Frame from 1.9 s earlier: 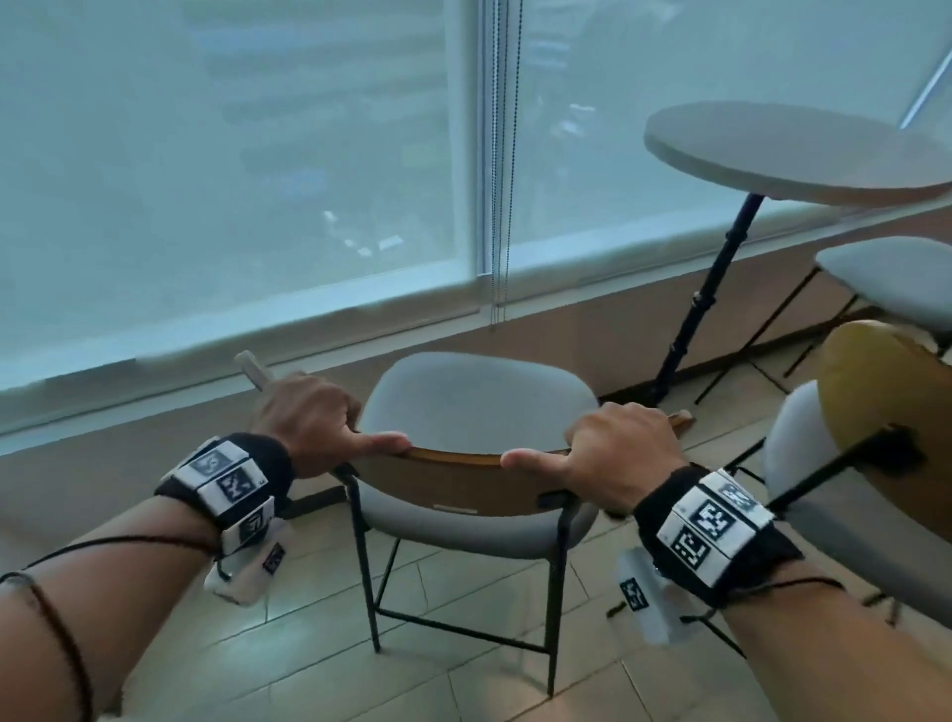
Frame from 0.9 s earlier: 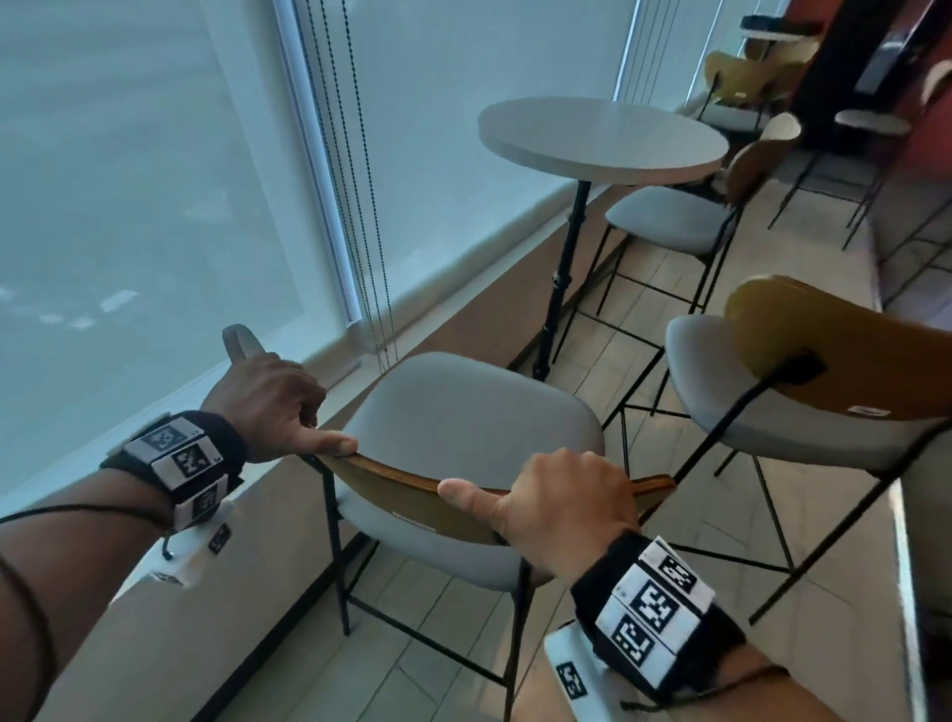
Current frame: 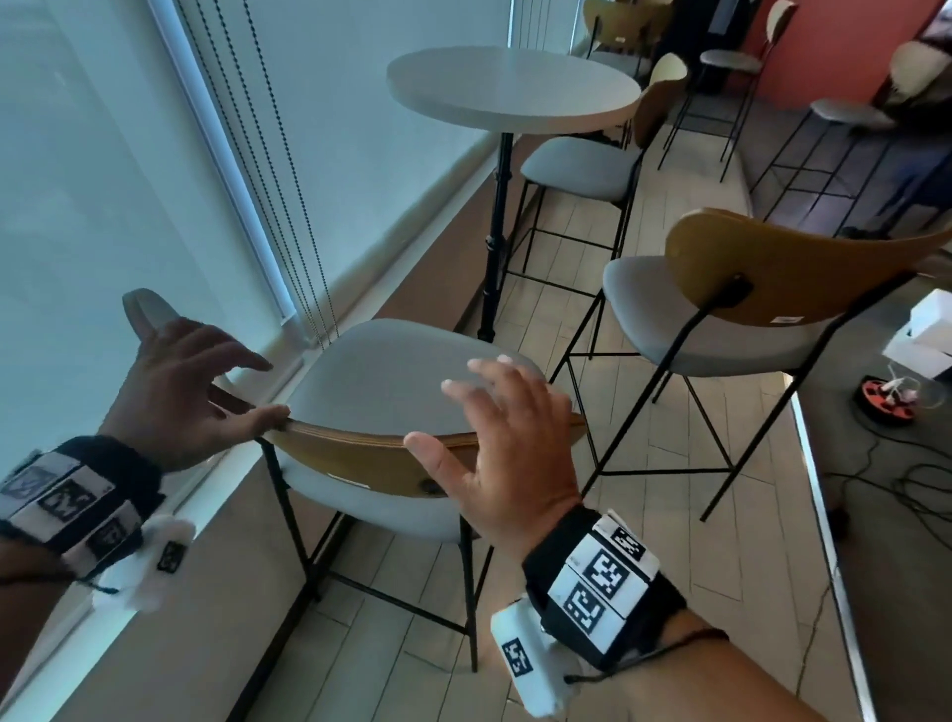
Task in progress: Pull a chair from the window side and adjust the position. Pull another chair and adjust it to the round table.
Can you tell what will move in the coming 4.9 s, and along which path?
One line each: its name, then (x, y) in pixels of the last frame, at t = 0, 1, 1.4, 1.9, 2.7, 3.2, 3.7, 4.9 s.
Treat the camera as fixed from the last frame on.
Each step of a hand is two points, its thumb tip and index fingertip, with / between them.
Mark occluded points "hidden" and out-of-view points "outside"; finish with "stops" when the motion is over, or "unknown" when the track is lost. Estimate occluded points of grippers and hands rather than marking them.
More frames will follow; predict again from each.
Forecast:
bar chair with gray seat and wooden backrest: (721, 320) (721, 320) (776, 312) (763, 309) (740, 293) (711, 283) (705, 289) (676, 304)
left hand: (288, 407)/(266, 382) (808, 555)/(772, 543) (882, 222)/(788, 246) (876, 239)/(834, 268) (944, 205)/(916, 257) (900, 178)/(888, 226) (898, 176)/(889, 219) unknown
right hand: (413, 429)/(451, 400) outside (930, 222)/(928, 256) (940, 232)/(928, 257) (916, 184)/(877, 198) (872, 163)/(830, 179) (872, 163)/(844, 179) unknown

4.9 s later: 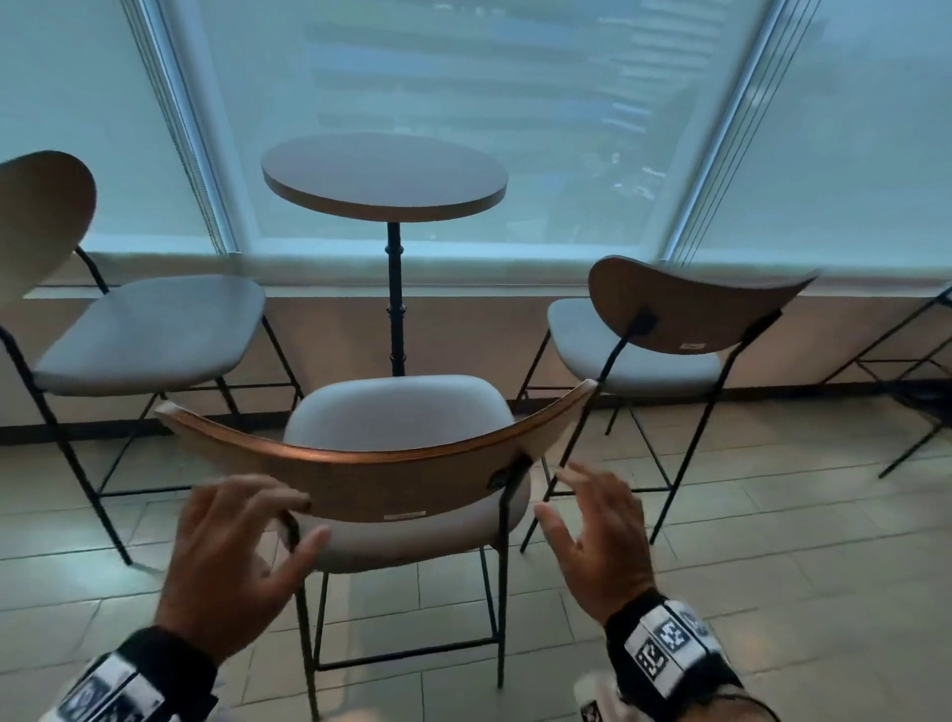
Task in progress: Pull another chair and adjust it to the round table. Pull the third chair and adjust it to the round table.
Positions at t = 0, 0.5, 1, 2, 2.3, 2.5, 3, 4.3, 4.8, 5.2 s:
bar chair with gray seat and wooden backrest: (635, 350) (635, 350) (635, 350) (646, 365) (644, 360) (643, 355) (616, 346) (589, 330) stops

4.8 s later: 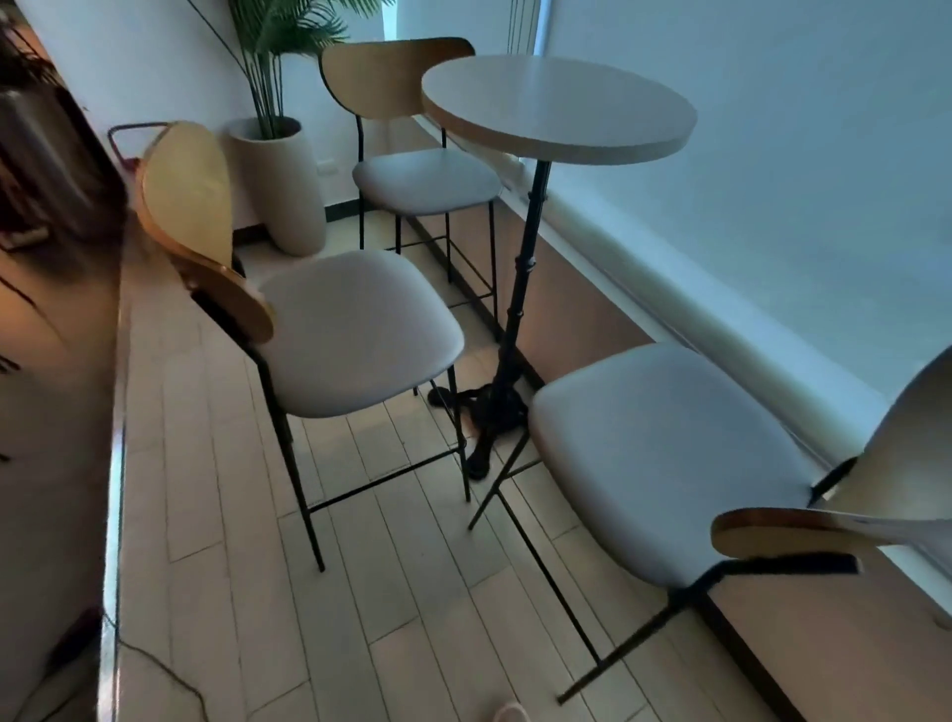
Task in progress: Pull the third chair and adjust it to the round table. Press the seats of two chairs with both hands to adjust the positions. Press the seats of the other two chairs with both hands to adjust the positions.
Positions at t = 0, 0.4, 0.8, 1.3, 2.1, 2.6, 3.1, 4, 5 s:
bar chair with gray seat and wooden backrest: (354, 335) (354, 335) (354, 335) (346, 328) (340, 336) (336, 338) stops
bar chair with gray seat and wooden backrest: (669, 462) (669, 462) (669, 462) (670, 463) (653, 445) (647, 439) (646, 436) (632, 405) (632, 405)

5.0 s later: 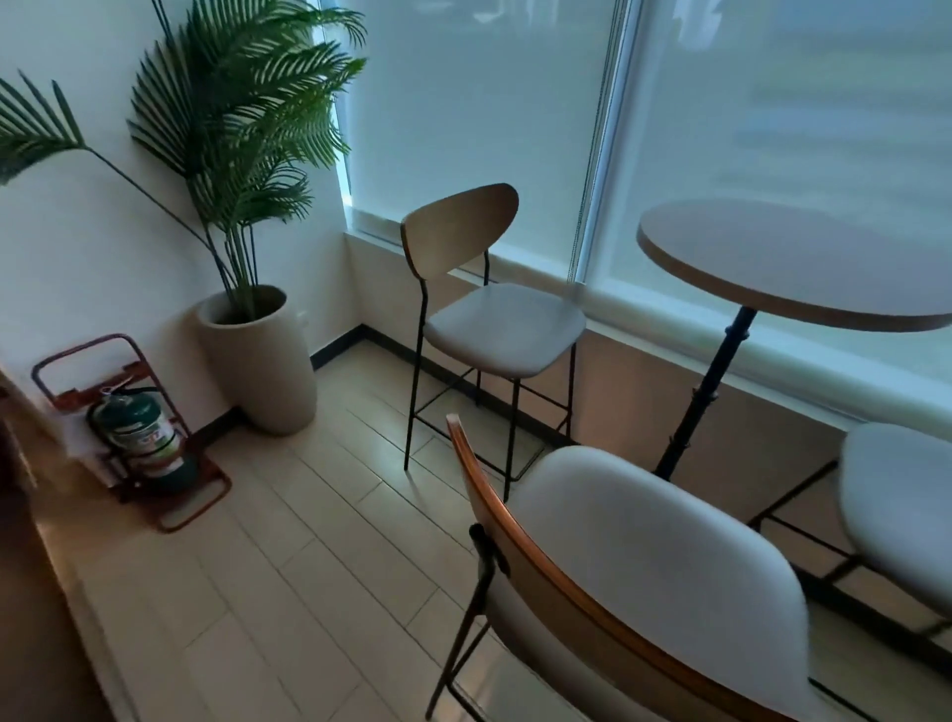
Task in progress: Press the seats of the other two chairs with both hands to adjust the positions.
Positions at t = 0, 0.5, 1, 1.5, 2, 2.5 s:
bar chair with gray seat and wooden backrest: (503, 330) (503, 330) (503, 330) (499, 327) (514, 336) (526, 342)

